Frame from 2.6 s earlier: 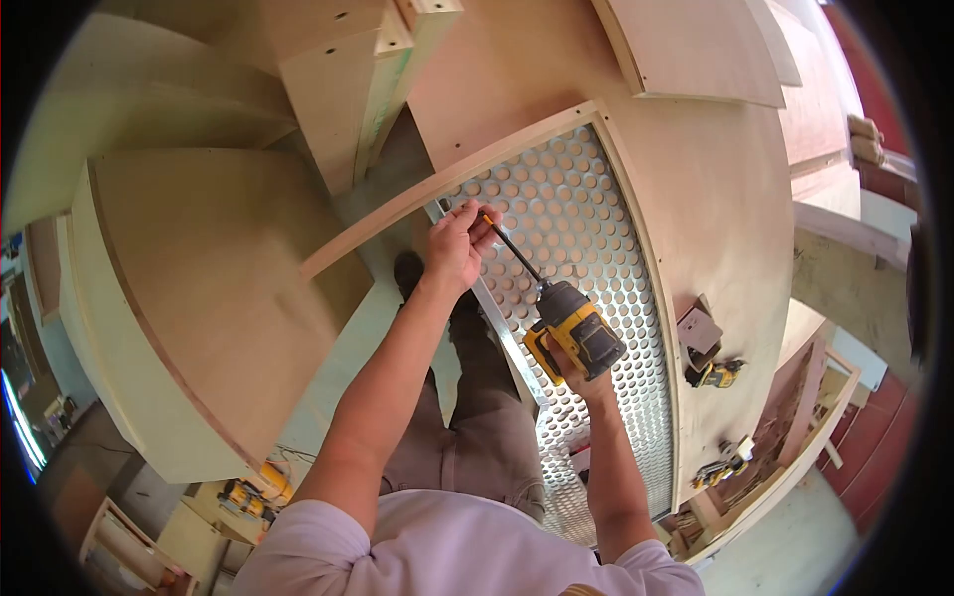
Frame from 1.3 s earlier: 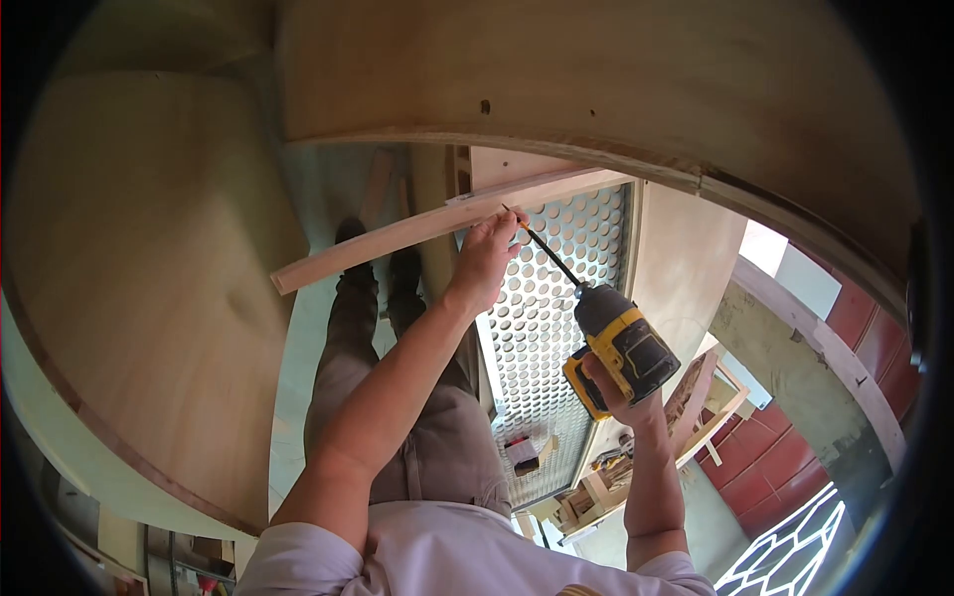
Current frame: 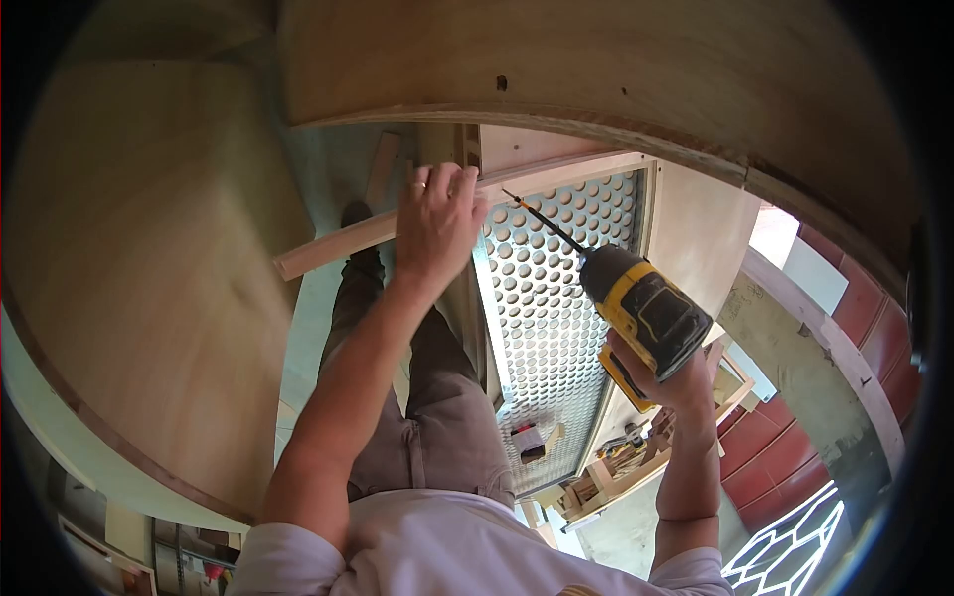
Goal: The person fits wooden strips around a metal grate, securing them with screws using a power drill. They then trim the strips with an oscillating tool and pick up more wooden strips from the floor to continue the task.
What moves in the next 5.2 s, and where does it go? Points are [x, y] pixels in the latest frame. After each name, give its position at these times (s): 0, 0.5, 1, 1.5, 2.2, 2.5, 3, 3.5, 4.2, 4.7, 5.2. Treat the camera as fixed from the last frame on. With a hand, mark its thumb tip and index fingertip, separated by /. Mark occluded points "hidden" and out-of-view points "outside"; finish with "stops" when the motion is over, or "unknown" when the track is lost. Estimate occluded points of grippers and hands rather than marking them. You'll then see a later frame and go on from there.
yellow and black power drill: [644, 316] [644, 318] [643, 315] [642, 313] [639, 315] [636, 314] [630, 310] [625, 310] [624, 302] stops
short wooden strip offcut: [358, 238] [357, 240] [356, 239] [359, 235] [357, 239] [358, 238] [355, 240] [318, 256] [305, 259] [298, 267] [300, 266]
left hand: [487, 202]/[475, 182] [476, 205]/[473, 184] [476, 204]/[471, 183] [476, 202]/[473, 183] [476, 206]/[473, 187] [478, 205]/[476, 193] [477, 189]/[469, 179] [482, 199]/[471, 202] stops
right hand: [614, 351]/[624, 313] [606, 347]/[618, 317] [604, 342]/[620, 311] [603, 342]/[617, 311] [606, 342]/[617, 311] [607, 342]/[620, 306] [609, 348]/[612, 308] [607, 344]/[610, 299] [605, 337]/[603, 293] [606, 331]/[602, 286] [606, 322]/[606, 274]

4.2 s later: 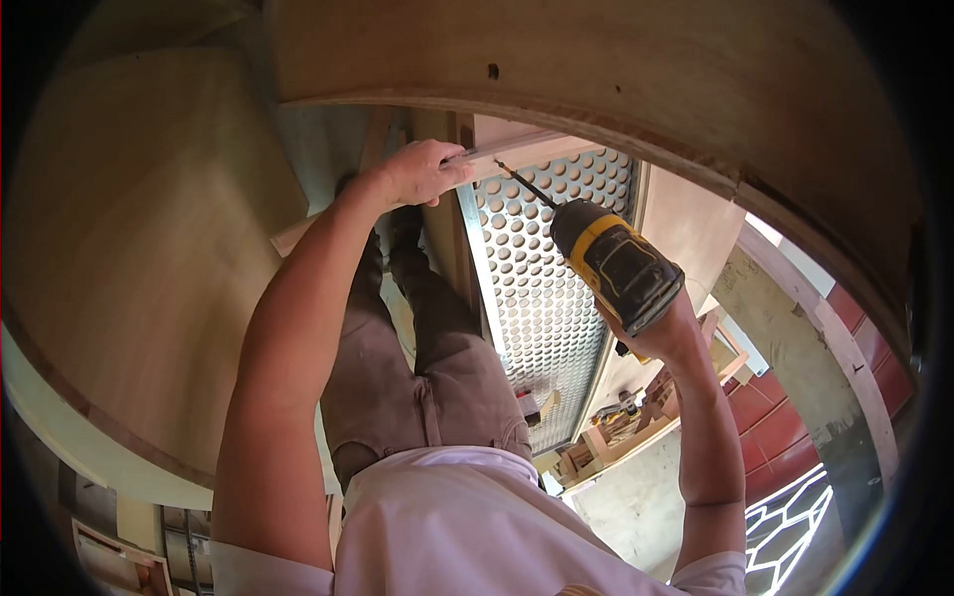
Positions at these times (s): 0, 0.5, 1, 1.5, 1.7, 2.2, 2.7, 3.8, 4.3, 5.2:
yellow and black power drill: [616, 268] [617, 262] [611, 264] [600, 249] [603, 237] [643, 283] [601, 336] stops
short wooden strip offcut: [298, 232] [291, 241] [294, 239] [296, 238] [302, 234] [346, 214] [402, 197] [463, 210] [470, 212] [441, 189]
left hand: [472, 172]/[463, 169] [476, 177]/[463, 174] [477, 175]/[466, 170] [474, 174]/[464, 171] [474, 167]/[470, 150] [475, 169]/[475, 151] [478, 174]/[469, 156] [560, 141]/[544, 127] [560, 142]/[541, 126] [477, 176]/[459, 146]
right hand: [597, 302]/[595, 259] [597, 296]/[594, 253] [598, 288]/[598, 240] [591, 281]/[587, 237] [595, 272]/[591, 228] [610, 294]/[630, 265] [571, 325]/[599, 312] [645, 344]/[644, 342] [641, 319]/[642, 315] [631, 331]/[623, 324]

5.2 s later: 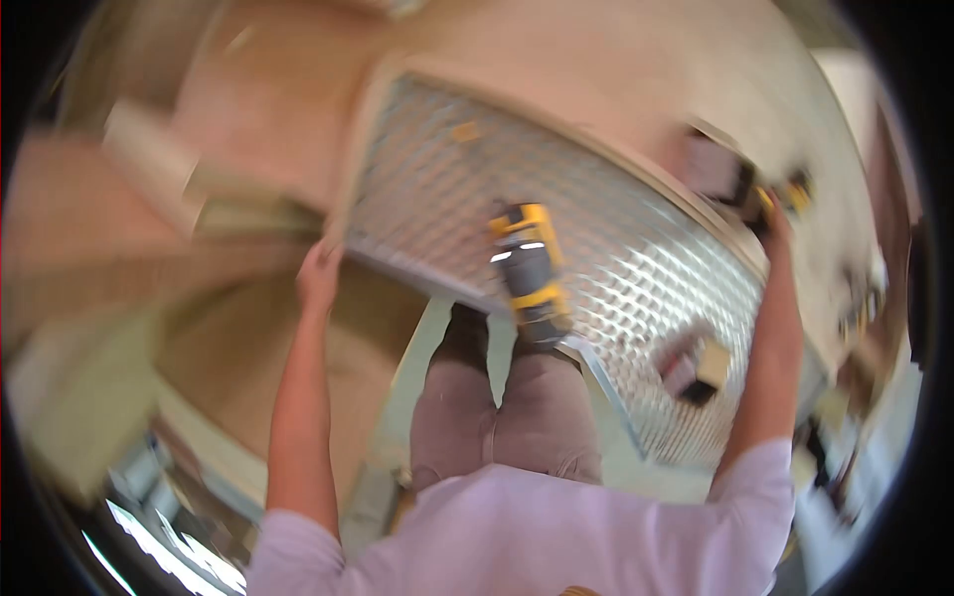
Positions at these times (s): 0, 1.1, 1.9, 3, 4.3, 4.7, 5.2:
yellow and black oscillating tool: [786, 195] [505, 396] [404, 306] [401, 298] [393, 297] stops
short wooden strip offcut: [331, 276] [321, 302] [328, 300] [329, 292] stops
left hand: [340, 249]/[327, 240] [318, 273]/[323, 261] [322, 263]/[329, 255] stops
right hand: [768, 189]/[754, 187] [514, 457]/[506, 436] [432, 348]/[435, 311] [426, 334]/[431, 310] [413, 330]/[420, 307] stops

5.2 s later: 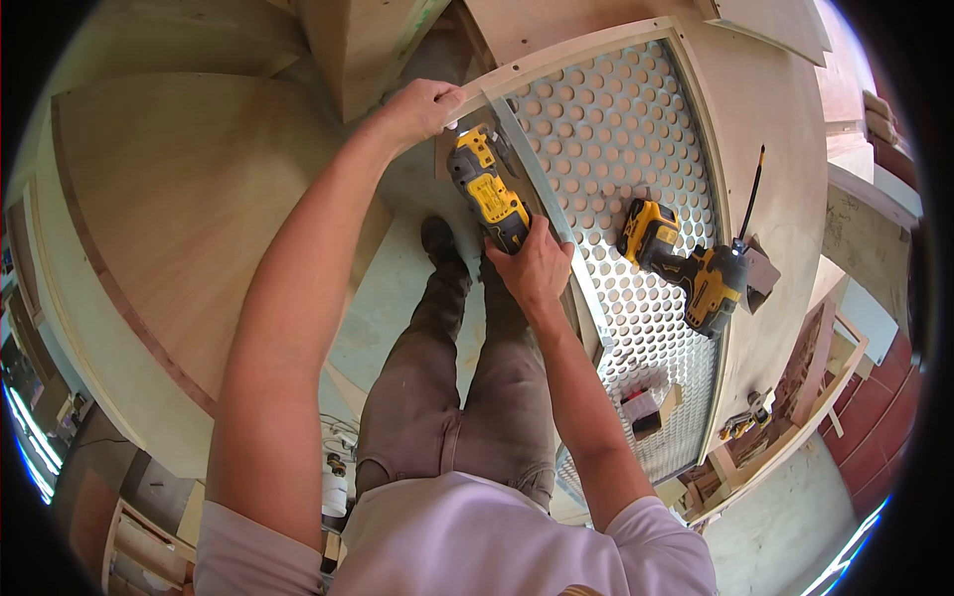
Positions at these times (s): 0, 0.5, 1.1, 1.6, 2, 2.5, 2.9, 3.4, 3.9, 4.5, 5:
yellow and black oscillating tool: [490, 192] [489, 190] [489, 187] [504, 193] [512, 196] [508, 191] [502, 188] [496, 189] [495, 189] [493, 187] [490, 177]
short wooden strip offcut: [422, 134] [421, 134] [421, 135] [386, 154] [380, 151] [381, 151] [390, 150] [405, 143] [411, 141] [422, 128] [431, 118]

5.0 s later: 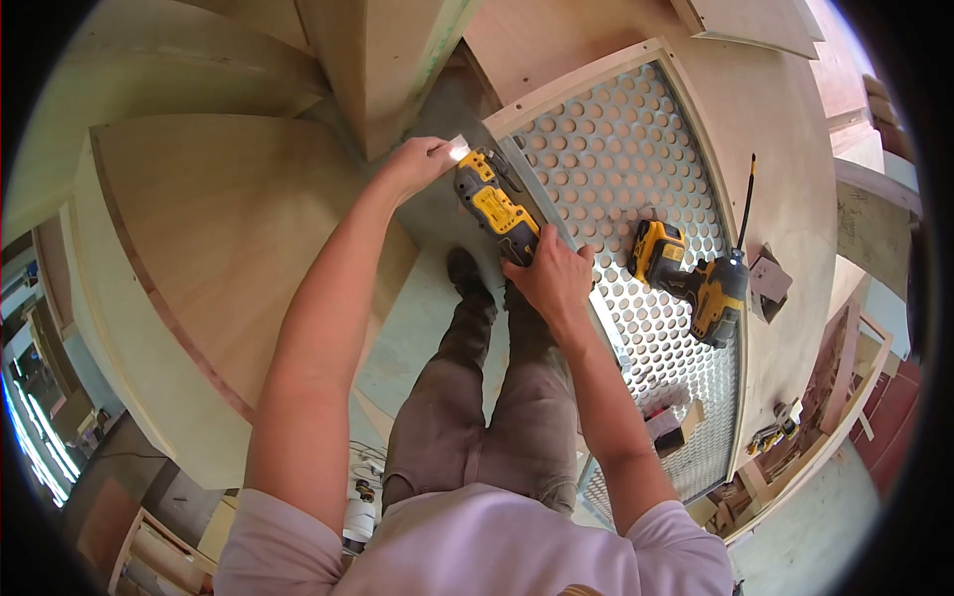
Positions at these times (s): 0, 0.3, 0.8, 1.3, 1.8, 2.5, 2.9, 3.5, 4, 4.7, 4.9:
yellow and black oscillating tool: [498, 209] [513, 227] [528, 252] [511, 221] [569, 365] [732, 387] [781, 323] [773, 330] stops
short wooden strip offcut: [447, 155] [449, 170] [454, 205] [452, 219] [482, 105] [505, 24] stops
left hand: [454, 147]/[451, 150] [441, 167]/[436, 167] [420, 132]/[462, 147] [416, 148]/[450, 162] [492, 106]/[492, 81] [526, 206]/[531, 163] [458, 376]/[458, 340] [563, 432]/[550, 398] [253, 449]/[217, 411] [250, 496]/[196, 469] [244, 466]/[200, 448]
right hand: [510, 269]/[545, 247] [513, 284]/[550, 261] [517, 301]/[554, 280] [505, 276]/[545, 250] [561, 416]/[603, 382] [715, 408]/[722, 410] [770, 356]/[774, 354] [598, 441]/[608, 430] [563, 449]/[569, 448] [531, 523]/[539, 509] [508, 523]/[507, 518]

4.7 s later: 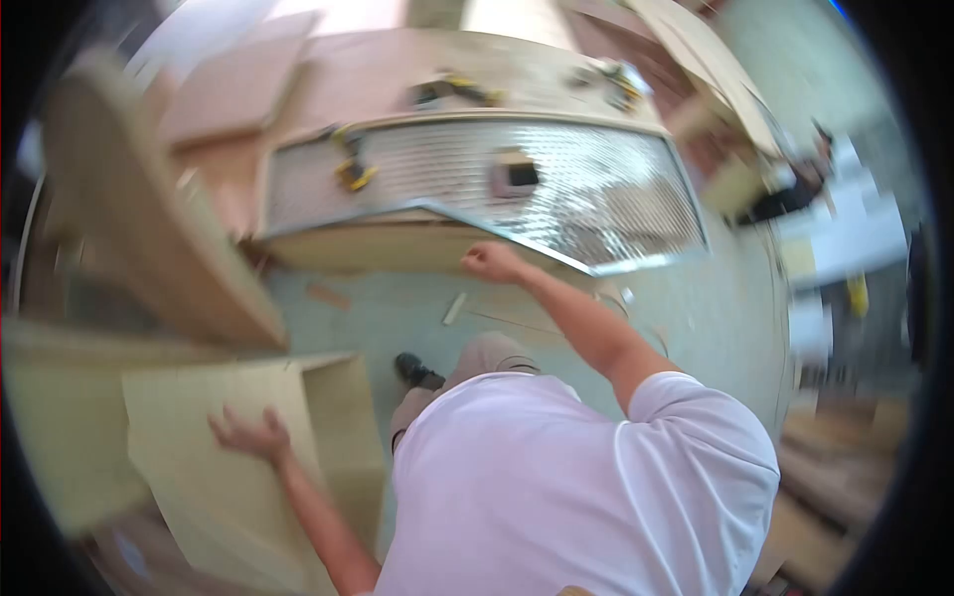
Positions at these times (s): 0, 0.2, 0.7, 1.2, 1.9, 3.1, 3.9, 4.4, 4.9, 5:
long thin wooden strip: hidden hidden hidden hidden hidden [701, 109] [701, 109] [641, 140] [642, 136] [652, 135]
left hand: [268, 404]/[224, 401] [261, 398]/[228, 400] [380, 356]/[344, 364] [731, 423]/[739, 413] [697, 265]/[686, 260] [691, 188]/[683, 184] [671, 174]/[662, 168] stops
right hand: [465, 264]/[470, 262] [563, 328]/[566, 332] [623, 483]/[616, 488] [680, 428]/[673, 428] [688, 436]/[681, 442] [747, 271]/[747, 276] [636, 191]/[635, 187] [643, 154]/[646, 155] [651, 165]/[652, 168] [668, 170]/[668, 171]

